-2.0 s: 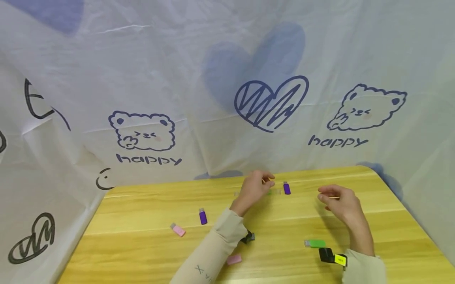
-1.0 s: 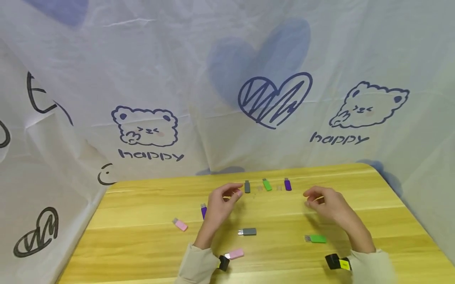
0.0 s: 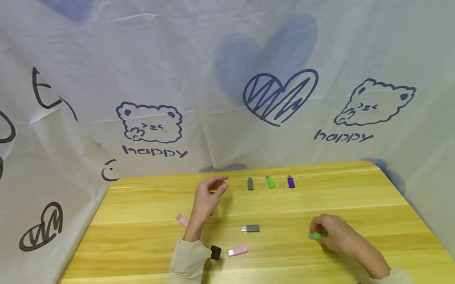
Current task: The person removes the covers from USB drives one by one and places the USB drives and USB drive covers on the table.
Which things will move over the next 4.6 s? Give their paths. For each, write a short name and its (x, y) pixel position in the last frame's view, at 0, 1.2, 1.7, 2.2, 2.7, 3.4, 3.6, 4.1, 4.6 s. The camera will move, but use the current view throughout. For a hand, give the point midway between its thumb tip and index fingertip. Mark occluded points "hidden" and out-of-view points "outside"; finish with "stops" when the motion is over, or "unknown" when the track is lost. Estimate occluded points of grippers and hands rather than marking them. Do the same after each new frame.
green USB drive: (319, 235) (291, 200) (265, 184) (247, 184) (242, 188) (242, 190) (241, 189) (238, 181) (230, 181)
clear USB cover: (311, 236) (285, 197) (259, 181) (243, 181) (238, 183) (219, 178) (212, 177) (212, 179) (208, 179)
left hand: (227, 179) (228, 181) (232, 180) (235, 180) (234, 180) (219, 174) (210, 174) (209, 176) (206, 176)
right hand: (307, 234) (284, 198) (259, 182) (244, 183) (238, 185) (240, 189) (238, 188) (234, 176) (227, 177)

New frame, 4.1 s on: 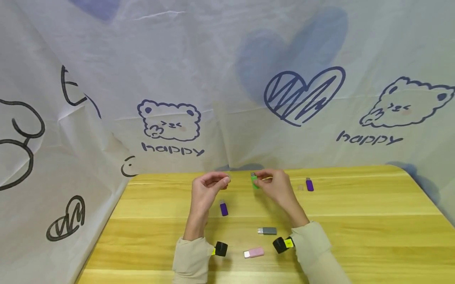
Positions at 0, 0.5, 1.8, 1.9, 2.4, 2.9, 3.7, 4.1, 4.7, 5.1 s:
green USB drive: (255, 181) (246, 182) (243, 185) stops
clear USB cover: (229, 179) (225, 179) (224, 181) (225, 183) (231, 186) stops
right hand: (251, 177) (243, 177) (243, 176) (245, 175) (267, 181) (284, 180) (285, 182) (274, 189) (258, 216) (260, 224)

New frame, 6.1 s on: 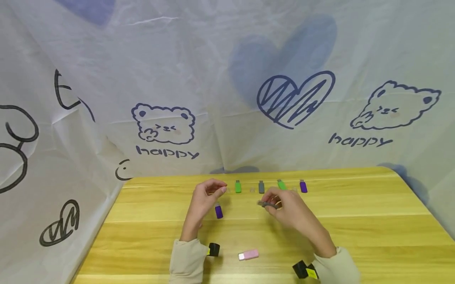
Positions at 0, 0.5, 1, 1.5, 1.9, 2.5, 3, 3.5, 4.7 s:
gray USB drive: (266, 204) (261, 190) (251, 193) (250, 194) (250, 194) (250, 198) (245, 201) (239, 207) (240, 208)
clear USB cover: (260, 203) (257, 188) (247, 188) (246, 189) (245, 189) (224, 183) (219, 186) (219, 192) (230, 202)
left hand: (225, 185) (234, 185) (243, 186) (243, 186) (242, 185) (221, 180) (218, 183) (218, 188) (228, 198)
right hand: (261, 203) (259, 190) (250, 191) (248, 191) (247, 191) (247, 194) (242, 196) (237, 200) (253, 195)

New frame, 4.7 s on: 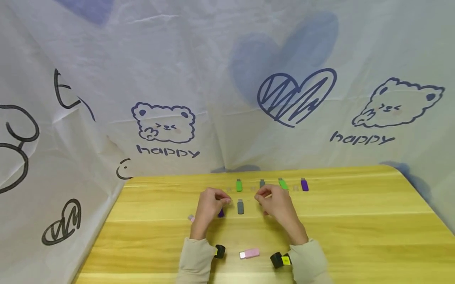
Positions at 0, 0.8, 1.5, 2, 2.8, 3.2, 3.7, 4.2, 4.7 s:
pink USB drive: (250, 253) (250, 253) (250, 253) (247, 254) (248, 252) (256, 226) (260, 204) stops
clear USB cover: (242, 255) (242, 255) (242, 255) (242, 255) (243, 254) (250, 225) (256, 200) stops
left hand: (228, 197) (231, 201) (225, 188) (222, 187) (222, 187) (226, 186) (244, 191) (252, 193) (251, 194)
right hand: (253, 194) (262, 193) (249, 220) (242, 244) (247, 245) (252, 222) (256, 201) stops

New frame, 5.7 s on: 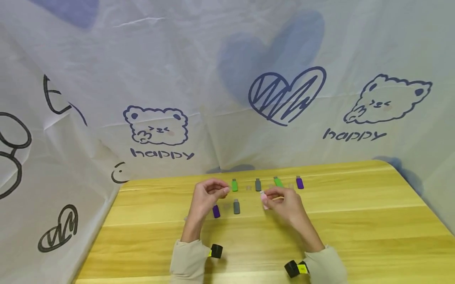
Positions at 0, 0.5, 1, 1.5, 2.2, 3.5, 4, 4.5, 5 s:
clear USB cover: (229, 189) (233, 194) (240, 200) (250, 205) (253, 206) hidden (251, 206) stops
left hand: (227, 186) (231, 191) (238, 196) (247, 200) (249, 200) (207, 179) (191, 178) (182, 176) (181, 176)
right hand: (261, 194) (257, 199) (258, 199) (266, 193) (274, 192) (248, 193) (216, 198) (209, 206) (210, 209)

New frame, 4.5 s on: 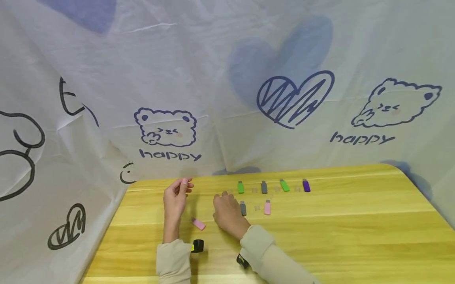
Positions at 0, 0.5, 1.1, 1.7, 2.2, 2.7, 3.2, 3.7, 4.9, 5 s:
purple USB drive: hidden hidden (233, 208) (260, 198) (263, 192) (259, 195) (257, 196) (266, 190) (294, 207) (293, 207)
clear USB cover: hidden hidden (228, 205) (256, 194) (260, 187) (255, 188) (249, 186) (232, 181) (239, 187) (241, 188)
left hand: (189, 177) (189, 177) (202, 177) (230, 180) (244, 183) (251, 184) (246, 182) (230, 177) (238, 184) (240, 185)
right hand: (216, 207) (217, 210) (227, 205) (254, 195) (259, 188) (255, 190) (254, 192) (264, 187) (288, 200) (289, 201)

